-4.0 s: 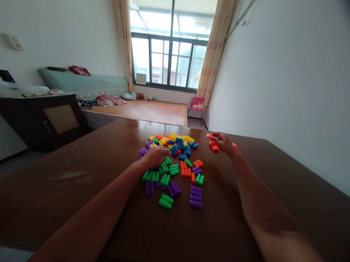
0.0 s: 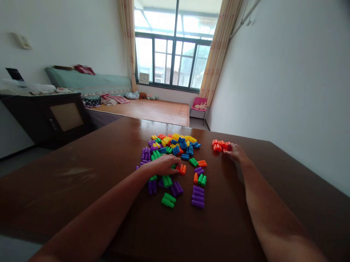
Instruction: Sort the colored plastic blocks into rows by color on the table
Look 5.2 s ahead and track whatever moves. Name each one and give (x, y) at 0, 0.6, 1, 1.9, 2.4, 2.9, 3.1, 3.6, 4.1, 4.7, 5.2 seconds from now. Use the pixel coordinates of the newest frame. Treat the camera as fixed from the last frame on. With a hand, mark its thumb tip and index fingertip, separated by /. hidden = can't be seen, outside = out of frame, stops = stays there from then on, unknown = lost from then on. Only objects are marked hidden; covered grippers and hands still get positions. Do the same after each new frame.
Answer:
orange three-tube block: (182, 169) (193, 146) (232, 151) (230, 153) (230, 153) (230, 153) hidden hidden hidden hidden hidden
small orange block: hidden hidden (181, 151) (178, 154) (177, 156) (229, 143) (229, 146) hidden hidden hidden hidden
orange block: hidden hidden hidden hidden hidden hidden hidden (168, 138) (169, 140) (171, 139) (182, 146)
left hand: (178, 172)/(178, 169) (181, 159)/(184, 148) (177, 156)/(181, 150) (172, 156)/(173, 155) (173, 162)/(176, 159) (173, 161)/(174, 159) (173, 161)/(174, 160) (160, 143)/(162, 141) (168, 138)/(165, 144) (173, 146)/(172, 138) (174, 149)/(178, 142)
right hand: (225, 150)/(226, 148) (197, 147)/(198, 144) (235, 152)/(237, 153) (184, 157)/(179, 154) (179, 160)/(173, 156) (223, 142)/(225, 140) (226, 149)/(225, 146) (222, 141)/(220, 137) (218, 139)/(214, 136) (217, 141)/(212, 138) (196, 144)/(192, 142)

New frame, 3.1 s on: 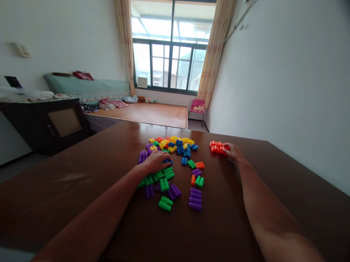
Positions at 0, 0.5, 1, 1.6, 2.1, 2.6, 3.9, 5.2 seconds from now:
orange block: hidden (165, 141) (167, 143) (169, 142) (180, 148) (184, 154) hidden hidden
orange block: hidden hidden hidden hidden (174, 151) (174, 157) (170, 153) (235, 154)
left hand: (170, 164)/(171, 162) (158, 146)/(160, 144) (166, 141)/(163, 147) (171, 148)/(169, 140) (172, 152)/(175, 144) (171, 158)/(176, 152) (169, 159)/(176, 150) (169, 154)/(172, 150)
right hand: (223, 150)/(223, 147) (219, 142)/(217, 138) (215, 140)/(211, 138) (214, 142)/(210, 140) (193, 146)/(189, 144) (185, 153)/(182, 152) (227, 140)/(227, 143) (237, 150)/(239, 153)

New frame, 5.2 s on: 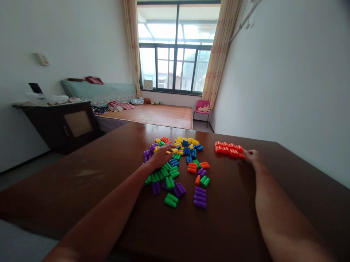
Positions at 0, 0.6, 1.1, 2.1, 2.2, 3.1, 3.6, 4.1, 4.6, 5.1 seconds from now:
orange two-tube block: (192, 167) (190, 166) (246, 147) hidden hidden hidden hidden hidden hidden hidden
orange two-tube block: (205, 165) (205, 165) (205, 165) (216, 146) (230, 141) hidden hidden hidden hidden hidden
orange block: (167, 141) (167, 141) (167, 141) (167, 141) (167, 141) (167, 141) (170, 142) (187, 152) (199, 147) (229, 146)
orange two-tube block: (164, 138) (164, 138) (164, 138) (164, 138) (164, 138) (164, 138) (174, 147) (185, 158) (184, 161) (183, 160)
left hand: (174, 153)/(177, 149) (174, 158)/(178, 159) (174, 158)/(177, 159) (174, 159)/(177, 160) (174, 158)/(177, 159) (159, 140)/(160, 137) (172, 146)/(169, 142) (185, 164)/(190, 158) (183, 164)/(187, 160) (183, 164)/(185, 159)
right hand: (243, 150)/(245, 153) (190, 169)/(190, 163) (247, 146)/(251, 149) (218, 148)/(219, 148) (230, 142)/(233, 144) (228, 138)/(228, 139) (217, 138)/(217, 137) (189, 148)/(187, 148) (199, 146)/(200, 146) (226, 143)/(229, 147)

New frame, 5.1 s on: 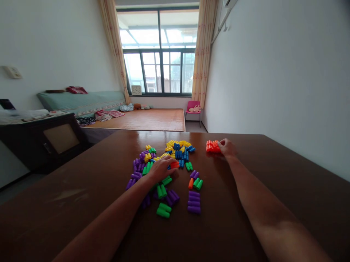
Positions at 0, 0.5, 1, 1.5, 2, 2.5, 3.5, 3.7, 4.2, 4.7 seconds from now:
orange two-tube block: (174, 165) (171, 159) (216, 137) (219, 144) hidden hidden hidden hidden hidden hidden
orange single-tube block: (191, 183) (191, 183) (191, 183) (191, 183) (191, 184) (214, 138) hidden hidden hidden hidden
left hand: (176, 169)/(177, 164) (175, 164)/(173, 158) (171, 161)/(173, 157) (163, 156)/(166, 155) (155, 154)/(159, 153) (155, 154)/(158, 153) (159, 165)/(163, 162) (152, 159)/(157, 158) (147, 154)/(151, 153) (153, 154)/(158, 152)
right hand: (217, 142)/(220, 146) (178, 158)/(178, 156) (217, 137)/(218, 135) (219, 139)/(219, 140) (194, 192)/(188, 191) (214, 139)/(216, 139) (181, 156)/(179, 157) (185, 151)/(183, 153) (182, 159)/(181, 156) (210, 210)/(194, 176)

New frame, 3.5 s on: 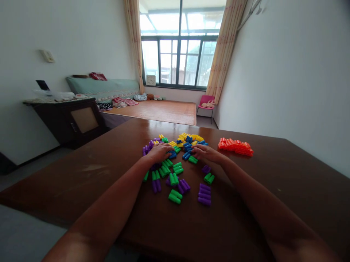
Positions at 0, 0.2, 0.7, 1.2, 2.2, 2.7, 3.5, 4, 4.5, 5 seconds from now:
left hand: (171, 154)/(174, 152) (165, 147)/(169, 147) (160, 142)/(163, 142) (166, 143)/(171, 142) (148, 145)/(152, 143) (160, 147)/(162, 144) (149, 144)/(153, 143) stops
right hand: (193, 149)/(191, 149) (198, 145)/(196, 146) (194, 152)/(192, 148) (219, 203)/(205, 170) (155, 159)/(156, 152) (163, 152)/(166, 147) (148, 167)/(151, 161) (147, 165)/(149, 161) (167, 144)/(168, 144) (182, 140)/(183, 139)

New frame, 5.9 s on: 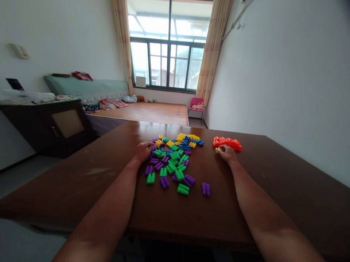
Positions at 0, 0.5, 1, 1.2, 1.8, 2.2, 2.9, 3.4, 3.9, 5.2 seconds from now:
yellow block: hidden hidden hidden hidden (194, 155) (199, 154) (215, 143) (225, 151) hidden hidden
right hand: (216, 148)/(219, 147) (183, 140)/(183, 135) (170, 138)/(169, 136) (185, 132)/(186, 130) (184, 142)/(184, 142) (196, 147)/(194, 148) (215, 143)/(215, 143) (227, 143)/(230, 149) unknown

